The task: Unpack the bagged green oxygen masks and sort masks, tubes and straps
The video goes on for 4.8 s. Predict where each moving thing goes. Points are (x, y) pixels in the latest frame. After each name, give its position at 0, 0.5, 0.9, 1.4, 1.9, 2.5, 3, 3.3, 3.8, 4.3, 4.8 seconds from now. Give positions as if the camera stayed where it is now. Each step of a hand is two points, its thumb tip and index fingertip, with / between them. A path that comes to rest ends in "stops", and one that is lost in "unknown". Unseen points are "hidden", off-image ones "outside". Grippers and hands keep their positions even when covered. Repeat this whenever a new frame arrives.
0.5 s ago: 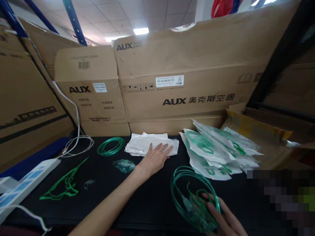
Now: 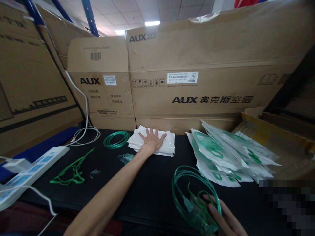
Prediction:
coiled green tube: hidden (189, 194) (169, 186) (171, 194) (161, 207) (160, 207) (160, 209) (161, 209) (168, 206) (170, 188) (167, 205)
clear green oxygen mask: hidden (194, 212) (175, 197) (175, 197) (168, 191) (166, 189) (166, 189) (167, 190) (220, 201) outside (207, 198)
green elastic strap: hidden (194, 196) (176, 184) (181, 186) hidden hidden hidden hidden (203, 200) (238, 229) (201, 219)
left hand: (166, 135)/(157, 130) (165, 135)/(151, 133) (163, 138)/(161, 136) (165, 190)/(170, 187) (163, 190)/(166, 189) (159, 187)/(164, 187) (159, 186)/(162, 190) (159, 186)/(162, 189) (164, 188)/(165, 186) (164, 172)/(163, 163) (166, 179)/(165, 171)

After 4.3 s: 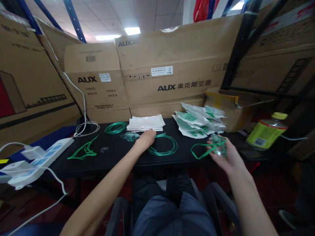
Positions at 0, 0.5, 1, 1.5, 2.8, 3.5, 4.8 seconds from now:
coiled green tube: (162, 145) (161, 152) (161, 149) (157, 139) (120, 125) (115, 128) (115, 128)
clear green oxygen mask: (218, 146) (184, 138) (172, 137) (185, 136) (174, 143) (166, 144) (162, 145)
green elastic strap: (203, 151) (182, 150) (177, 149) (181, 144) (167, 143) (163, 145) (160, 148)
left hand: (158, 139)/(157, 135) (160, 142)/(159, 139) (156, 137)/(156, 137) (150, 128)/(153, 125) (122, 123)/(119, 120) (162, 145)/(163, 146) (159, 143)/(158, 146)
right hand: (216, 136)/(214, 138) (173, 139)/(176, 140) (168, 139)/(170, 140) (180, 128)/(177, 128) (171, 133)/(168, 136) (165, 136)/(162, 138) (161, 143)/(158, 138)

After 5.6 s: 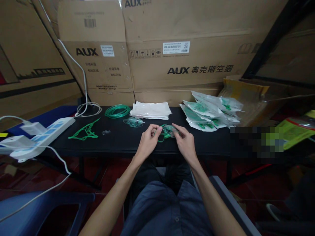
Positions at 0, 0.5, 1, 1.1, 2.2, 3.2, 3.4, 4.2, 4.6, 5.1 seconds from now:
clear green oxygen mask: (168, 131) (169, 131) (171, 131) (172, 131) (179, 128) (175, 128) (175, 128) (170, 128) (163, 128) (164, 134)
green elastic strap: (163, 134) (162, 134) (163, 134) (163, 136) (159, 137) (86, 130) stops
left hand: (161, 128)/(161, 131) (166, 136)/(167, 138) (165, 137)/(165, 142) (166, 137)/(166, 142) (161, 133)/(158, 141) (92, 119)/(85, 119) (107, 125)/(107, 124) (165, 133)/(166, 132) (158, 128)/(162, 131) (160, 130)/(161, 136)
right hand: (174, 130)/(171, 124) (166, 137)/(171, 127) (167, 138)/(173, 127) (167, 136)/(175, 127) (172, 130)/(182, 126) (170, 131)/(179, 125) (169, 131)/(178, 125) (167, 135)/(172, 125) (166, 135)/(167, 128) (164, 138)/(169, 132)

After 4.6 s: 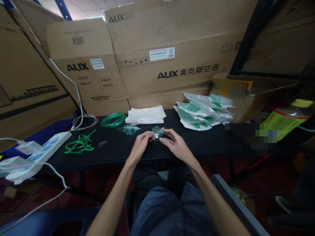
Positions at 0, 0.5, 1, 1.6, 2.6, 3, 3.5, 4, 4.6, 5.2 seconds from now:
clear green oxygen mask: (157, 133) (159, 139) (163, 137) (162, 138) (165, 138) (166, 139) (163, 140) (166, 140) (166, 138) (164, 142)
small metal nose clip: (156, 136) (155, 140) (158, 138) (158, 138) (160, 136) (161, 136) (159, 138) (159, 137) (158, 137) (131, 140)
left hand: (152, 133)/(157, 136) (154, 135)/(156, 141) (157, 140)/(159, 133) (158, 139)/(158, 135) (160, 137)/(161, 139) (160, 138)/(162, 139) (159, 138)/(163, 133) (161, 141)/(162, 134) (161, 141)/(162, 133) (144, 136)/(146, 132)

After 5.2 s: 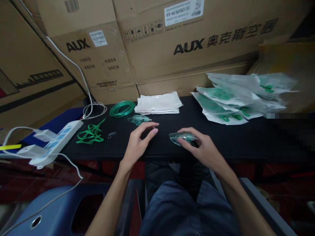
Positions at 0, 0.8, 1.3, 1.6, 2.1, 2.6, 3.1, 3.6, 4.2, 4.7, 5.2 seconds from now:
clear green oxygen mask: (182, 138) (183, 140) (172, 132) (154, 116) (145, 118) (143, 120) stops
small metal nose clip: (141, 134) (112, 135) stops
left hand: (157, 131)/(159, 125) (116, 134)/(115, 129) (118, 127)/(117, 127) (133, 115)/(135, 112) (136, 115)/(139, 113) (140, 114)/(140, 115) (140, 113)/(139, 115) (138, 116)/(140, 112) (137, 117)/(140, 114) (136, 118)/(136, 111) (197, 107)/(194, 108)
right hand: (179, 140)/(177, 134) (177, 139)/(176, 133) (169, 131)/(168, 124) (152, 116)/(151, 111) (144, 117)/(143, 114) (144, 114)/(143, 112) (147, 112)/(144, 113) (149, 116)/(150, 115) (149, 115)/(143, 114) (147, 118)/(144, 108) (210, 97)/(207, 82)

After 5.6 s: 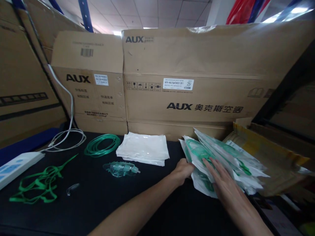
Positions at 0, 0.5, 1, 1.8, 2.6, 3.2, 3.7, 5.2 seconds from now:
white and clear plastic bag: (199, 175) (201, 170) (184, 171) (173, 168) (162, 174) (141, 155) (146, 151) (146, 150)
green oxygen mask with coiled tube and strap: (202, 177) (202, 170) (185, 167) (175, 153) (170, 180) (213, 221) (215, 216) (207, 214)
left hand: (201, 164)/(200, 166) (196, 166)/(199, 164) (178, 164)/(182, 161) (167, 174)/(166, 158) (145, 161)/(154, 178) (141, 147)/(139, 151) (168, 148)/(166, 142) (137, 144)/(134, 138)
right hand: (217, 178)/(203, 162) (223, 166)/(219, 160) (211, 171)/(209, 164) (195, 193)/(191, 179) (183, 195)/(182, 186) (229, 229)/(227, 221) (228, 227)/(222, 213) (221, 223)/(213, 210)

